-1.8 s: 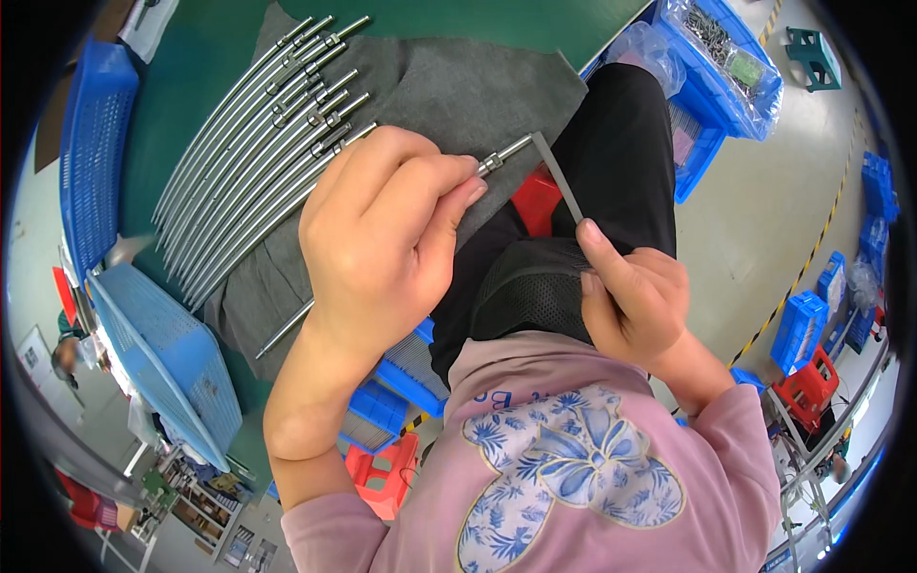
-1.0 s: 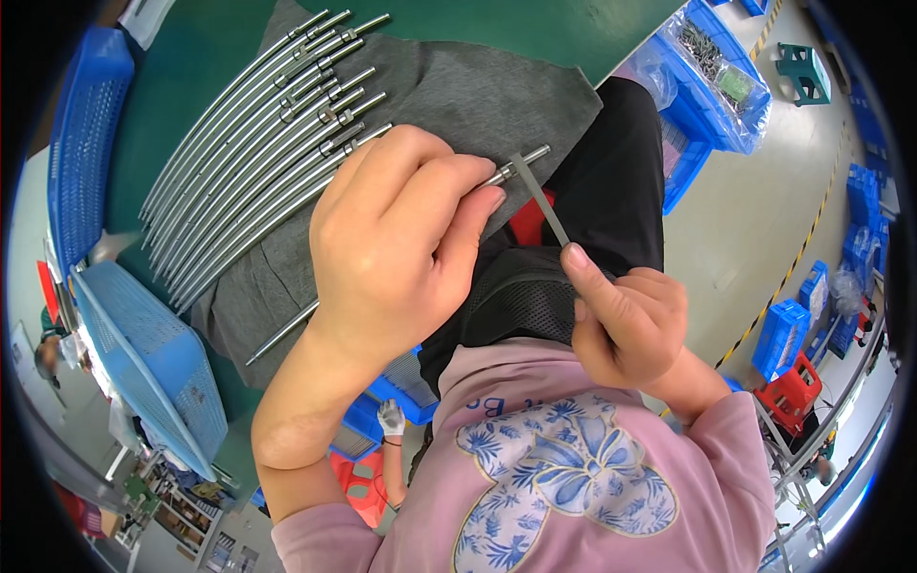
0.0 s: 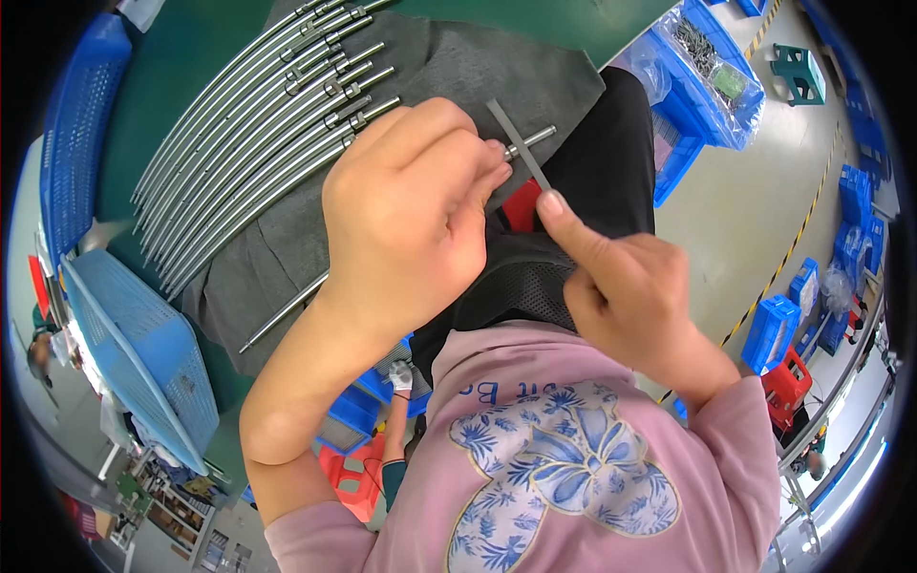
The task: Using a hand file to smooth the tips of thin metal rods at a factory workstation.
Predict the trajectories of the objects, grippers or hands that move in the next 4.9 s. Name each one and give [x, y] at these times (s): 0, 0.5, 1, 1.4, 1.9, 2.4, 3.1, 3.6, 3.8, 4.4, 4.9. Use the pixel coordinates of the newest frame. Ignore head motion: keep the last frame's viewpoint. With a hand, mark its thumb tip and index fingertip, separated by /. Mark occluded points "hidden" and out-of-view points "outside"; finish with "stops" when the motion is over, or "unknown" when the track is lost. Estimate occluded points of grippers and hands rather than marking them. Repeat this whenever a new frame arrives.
flat metal hand file: [526, 158] [636, 171] [605, 121] [601, 122] [624, 117] [676, 148] [707, 171] [687, 151] [647, 139] [638, 158] [565, 104]
thin steel rod with collar: [319, 282] [325, 298] [317, 311] [321, 309] [324, 327] [279, 341] [219, 58] outside outside stops
thin steel rod with collar: [213, 80] [213, 80] [213, 80] [213, 80] [213, 80] [213, 80] [213, 80] [213, 80] [216, 85] outside [278, 328]
left hand: [487, 175]/[482, 171] [478, 160]/[480, 144] [479, 181]/[496, 172] [493, 199]/[500, 183] [487, 209]/[504, 200] [484, 192]/[504, 170] outside outside [265, 47]/[268, 36] [243, 13]/outside [418, 224]/[446, 171]
right hand: [585, 254]/[530, 192] [619, 256]/[607, 208] [549, 167]/[555, 130] [540, 173]/[549, 152] [601, 136]/[586, 160] [697, 138]/[690, 171] [677, 182]/[664, 197] [649, 210]/[663, 172] [629, 202]/[649, 149] [647, 218]/[650, 171] [606, 173]/[594, 121]

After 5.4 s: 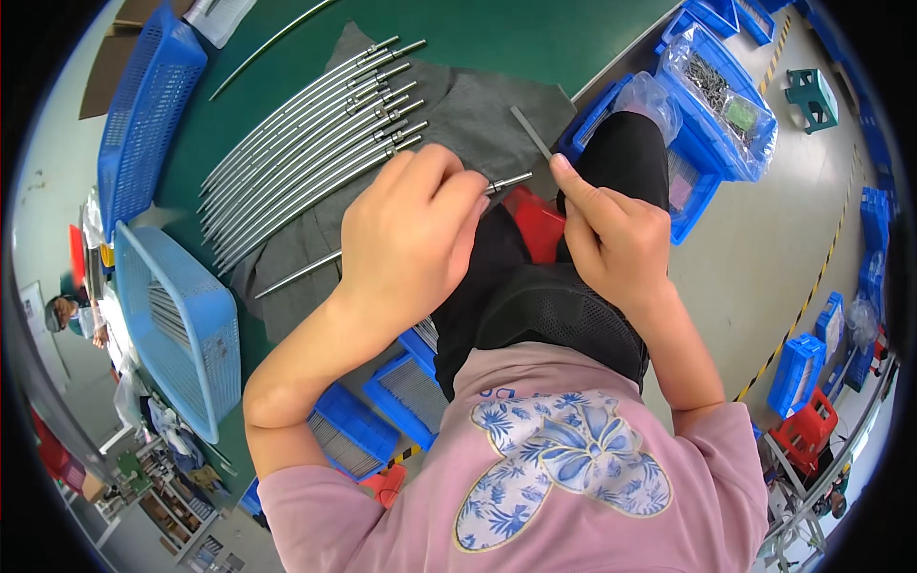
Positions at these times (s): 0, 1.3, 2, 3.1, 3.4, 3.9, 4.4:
flat metal hand file: [537, 140] [505, 138] hidden [514, 130] [510, 127] [512, 132] [515, 141]
thin steel rod with collar: [334, 256] [343, 230] [436, 205] [355, 228] stops
left hand: [472, 203]/[479, 189] [482, 175]/[479, 166] [570, 171]/[564, 165] [489, 170]/[482, 166] [489, 170]/[481, 168] [490, 173]/[483, 169] [488, 177]/[482, 171]
right hand: [579, 202]/[554, 158] [537, 227]/[507, 159] [617, 214]/[608, 170] [549, 206]/[516, 152] [549, 216]/[514, 154] [545, 218]/[513, 158] [541, 219]/[515, 167]

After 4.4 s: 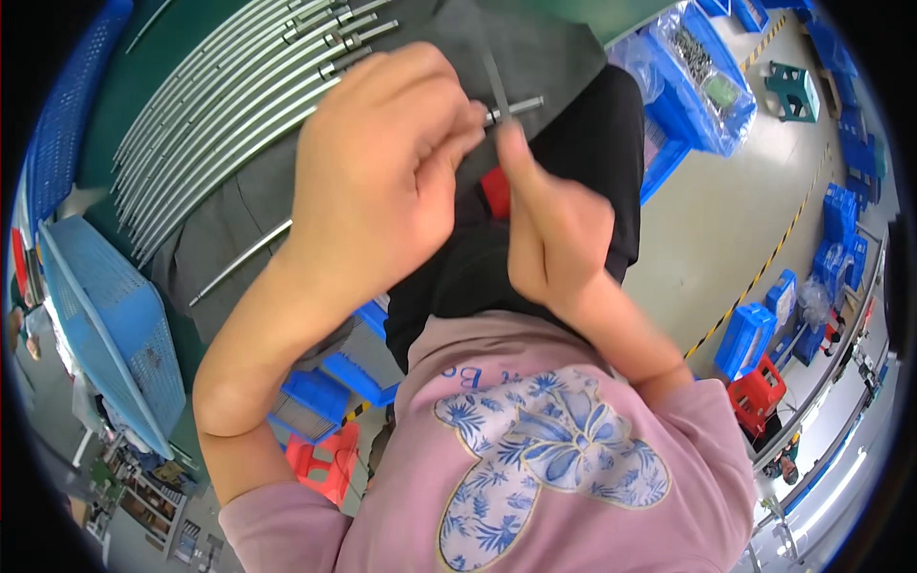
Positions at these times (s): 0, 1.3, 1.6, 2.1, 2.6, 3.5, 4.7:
flat metal hand file: [499, 93] [522, 166] [536, 165] [530, 171] [505, 154] [481, 99] [506, 149]
thin steel rod with collar: [285, 226] [272, 240] [272, 239] [278, 252] [283, 248] [297, 244] [303, 238]
left hand: [463, 138]/[458, 131] [447, 140]/[454, 123] [447, 136]/[454, 119] [441, 154]/[454, 134] [460, 145]/[458, 130] [462, 150]/[452, 155] [468, 153]/[456, 152]
right hand: [518, 190]/[498, 127] [545, 251]/[537, 192] [556, 252]/[552, 190] [550, 253]/[542, 198] [540, 247]/[524, 188] [556, 217]/[504, 136] [516, 219]/[498, 159]

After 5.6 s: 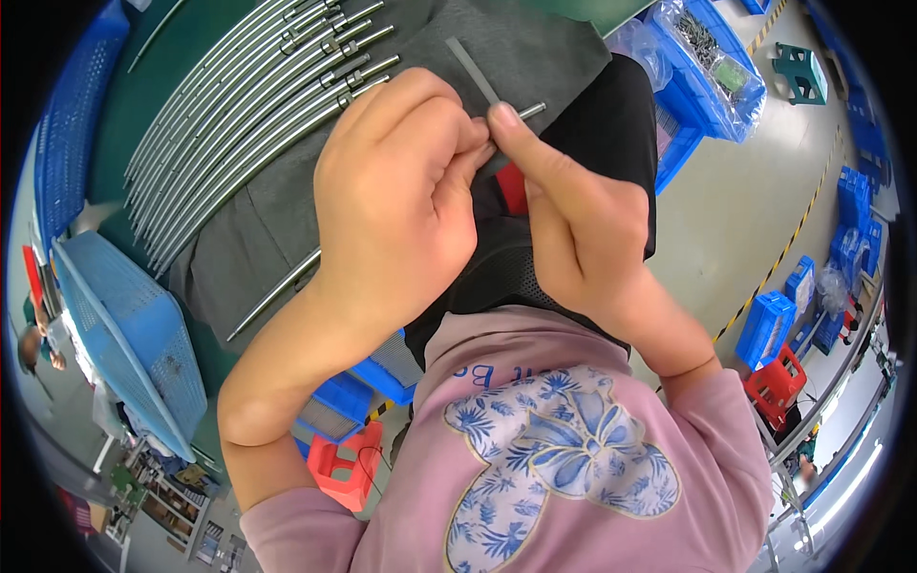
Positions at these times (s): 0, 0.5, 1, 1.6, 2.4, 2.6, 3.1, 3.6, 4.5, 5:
flat metal hand file: [479, 80] [477, 78] [483, 99] [573, 189] [525, 64] [534, 84] [556, 137] [527, 123] [491, 86] [577, 196]
dark grey cloth: [427, 50] [427, 50] [427, 50] [427, 50] [435, 67] [437, 66] [435, 55] stops
right hand: [534, 190]/[493, 114] [530, 200]/[495, 109] [531, 210]/[499, 133] [584, 255]/[573, 209] [492, 146]/[497, 125] [534, 111]/[547, 109] [560, 207]/[570, 128] [552, 211]/[541, 145] [528, 204]/[504, 123] [582, 251]/[574, 212]

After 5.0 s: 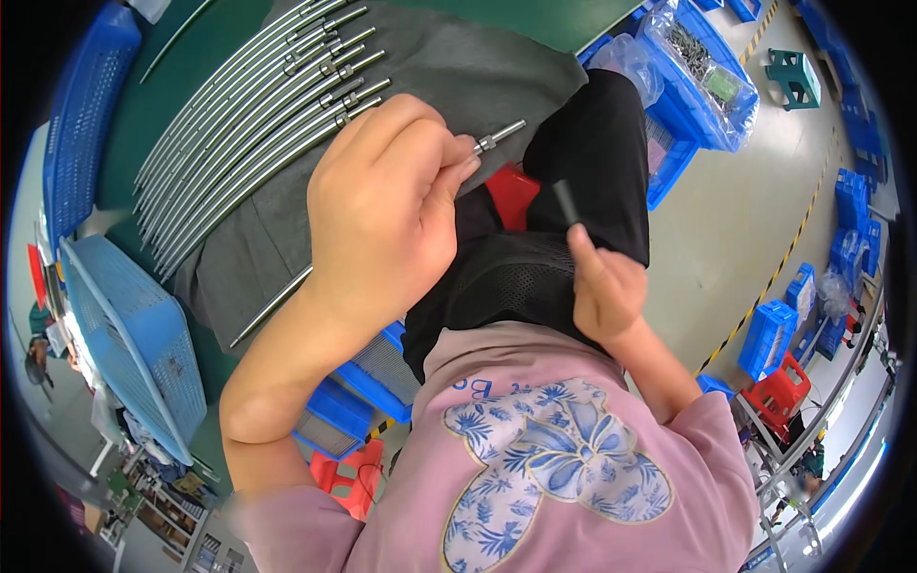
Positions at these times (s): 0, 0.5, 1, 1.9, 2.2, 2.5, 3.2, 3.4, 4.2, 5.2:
flat metal hand file: [569, 206] [501, 106] [462, 78] [630, 56] [544, 50] [508, 59] [521, 118] [509, 137] [515, 153] [509, 118]
thin steel rod with collar: [305, 274] [299, 277] [417, 157] [78, 381] [268, 186] [340, 200] [310, 262] [315, 260] [332, 256] [337, 252]
dark grey cloth: [427, 74] [414, 86] [408, 69] [354, 197] stops
right hand: [576, 261]/[565, 222] [488, 184]/[472, 139] [495, 140]/[483, 121] [563, 106]/[578, 74] [489, 115]/[490, 82] [468, 114]/[465, 100] [557, 199]/[531, 132] [553, 216]/[524, 150] [539, 226]/[508, 161] [543, 210]/[511, 145]

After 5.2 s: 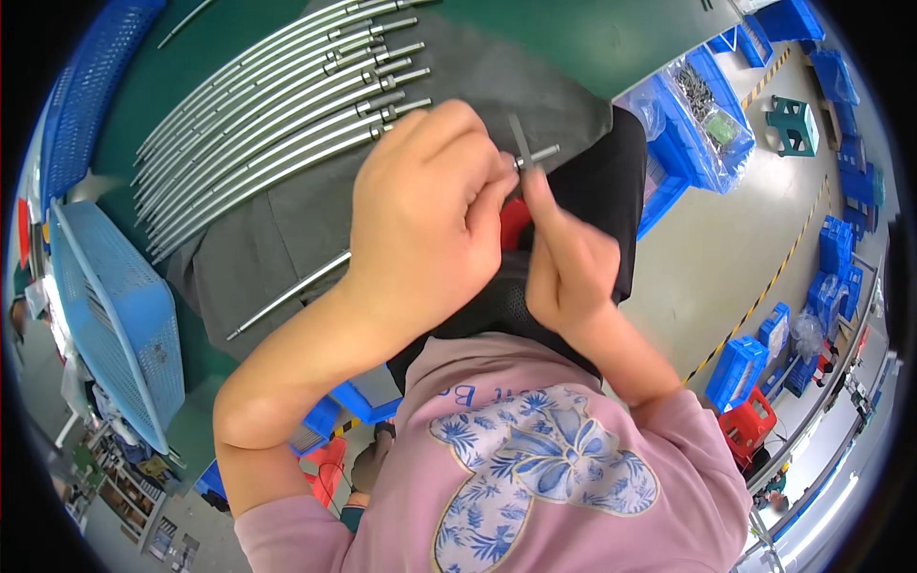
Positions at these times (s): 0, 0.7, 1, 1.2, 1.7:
flat metal hand file: [523, 146] [507, 103] [875, 383] hidden hidden
thin steel rod with collar: [344, 258] [341, 253] [379, 246] [390, 238] [389, 236]
left hand: [496, 179]/[489, 183] [495, 172]/[486, 173] [522, 180]/[511, 180] [536, 171]/[522, 174] [533, 171]/[521, 171]
right hand: [540, 236]/[524, 174] [554, 200]/[541, 134] [826, 447]/[854, 398] unknown

